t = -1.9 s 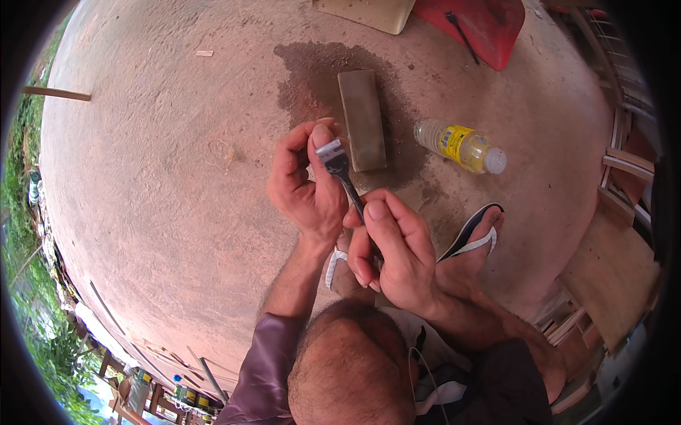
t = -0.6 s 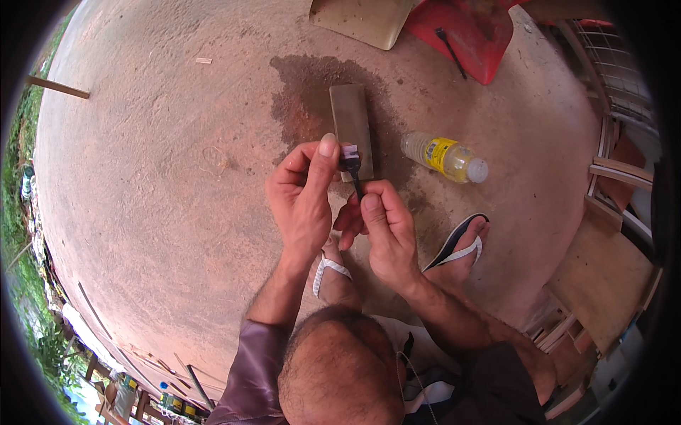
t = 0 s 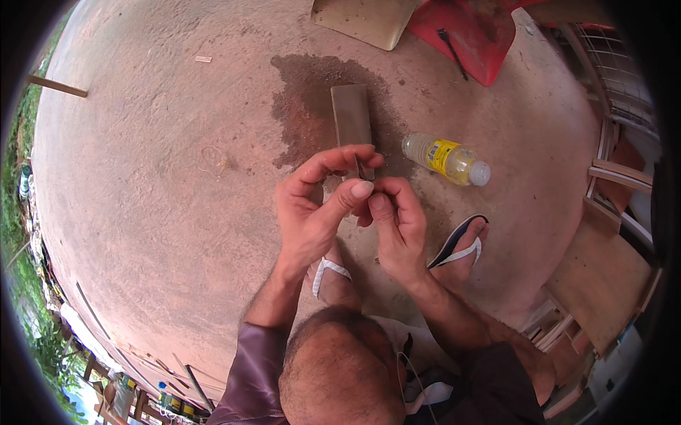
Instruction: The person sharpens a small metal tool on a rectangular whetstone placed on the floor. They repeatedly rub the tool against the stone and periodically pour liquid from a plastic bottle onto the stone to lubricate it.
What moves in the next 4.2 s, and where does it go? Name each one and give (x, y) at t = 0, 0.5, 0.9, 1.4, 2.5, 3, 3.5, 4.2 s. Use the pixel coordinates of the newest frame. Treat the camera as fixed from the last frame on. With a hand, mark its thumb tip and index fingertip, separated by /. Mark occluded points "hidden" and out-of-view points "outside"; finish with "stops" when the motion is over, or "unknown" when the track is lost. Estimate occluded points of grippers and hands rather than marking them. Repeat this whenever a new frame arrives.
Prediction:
small black metal chisel with a shiny flat blade: (363, 174) (364, 177) (363, 169) (363, 169) (360, 148) (355, 129) (359, 174) (352, 112)
left hand: (365, 187)/(357, 151) (368, 190)/(361, 158) (364, 179)/(354, 156) (372, 175)/(359, 145) (344, 188)/(356, 150) (344, 187)/(352, 136) (350, 222)/(354, 164) (353, 181)/(350, 121)
right hand: (375, 195)/(366, 191) (376, 192)/(367, 187) (374, 197)/(358, 197) (378, 203)/(358, 209) (359, 182)/(363, 159) (353, 168)/(358, 141) (355, 196)/(361, 169) (348, 152)/(354, 129)

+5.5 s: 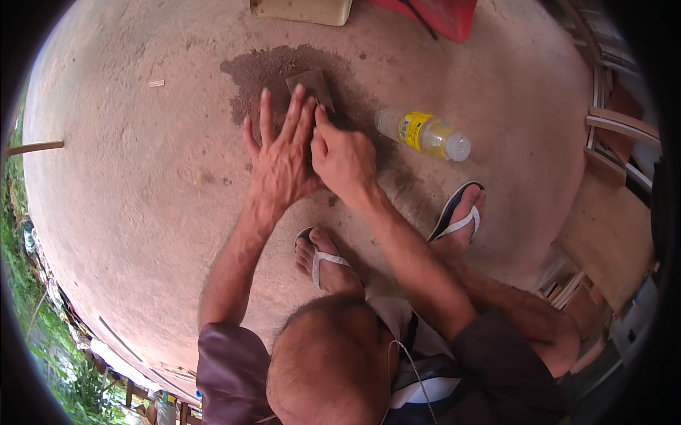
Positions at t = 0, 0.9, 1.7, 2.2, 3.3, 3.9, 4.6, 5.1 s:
left hand: (328, 172)/(317, 109) (329, 189)/(324, 131) (333, 177)/(321, 111) (331, 201)/(325, 140) (321, 154)/(310, 87) (331, 208)/(328, 144) (327, 163)/(317, 91) (325, 170)/(318, 100)
right hand: (321, 144)/(326, 120) (327, 160)/(330, 135) (323, 139)/(327, 115) (328, 177)/(333, 145) (310, 129)/(317, 101) (332, 190)/(339, 161) (318, 123)/(323, 100) (319, 133)/(322, 108)

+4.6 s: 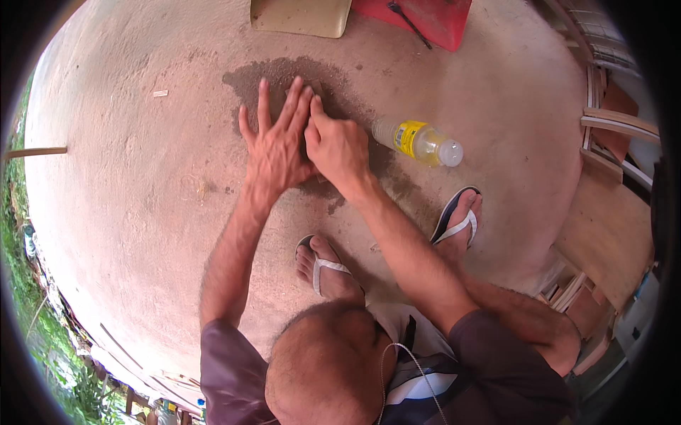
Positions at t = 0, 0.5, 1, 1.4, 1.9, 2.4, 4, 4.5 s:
small black metal chisel with a shiny flat blade: hidden hidden hidden hidden (337, 170) hidden (342, 170) (322, 118)
left hand: (324, 173)/(314, 104) (323, 180)/(314, 113) (320, 188)/(320, 128) (325, 204)/(326, 150) (332, 216)/(331, 161) (334, 191)/(325, 133) (341, 219)/(333, 156) (326, 176)/(317, 115)
right hand: (315, 135)/(319, 112) (316, 144)/(318, 121) (320, 158)/(323, 131) (328, 180)/(331, 155) (331, 189)/(336, 161) (328, 166)/(331, 141) (331, 191)/(337, 167) (314, 146)/(320, 122)

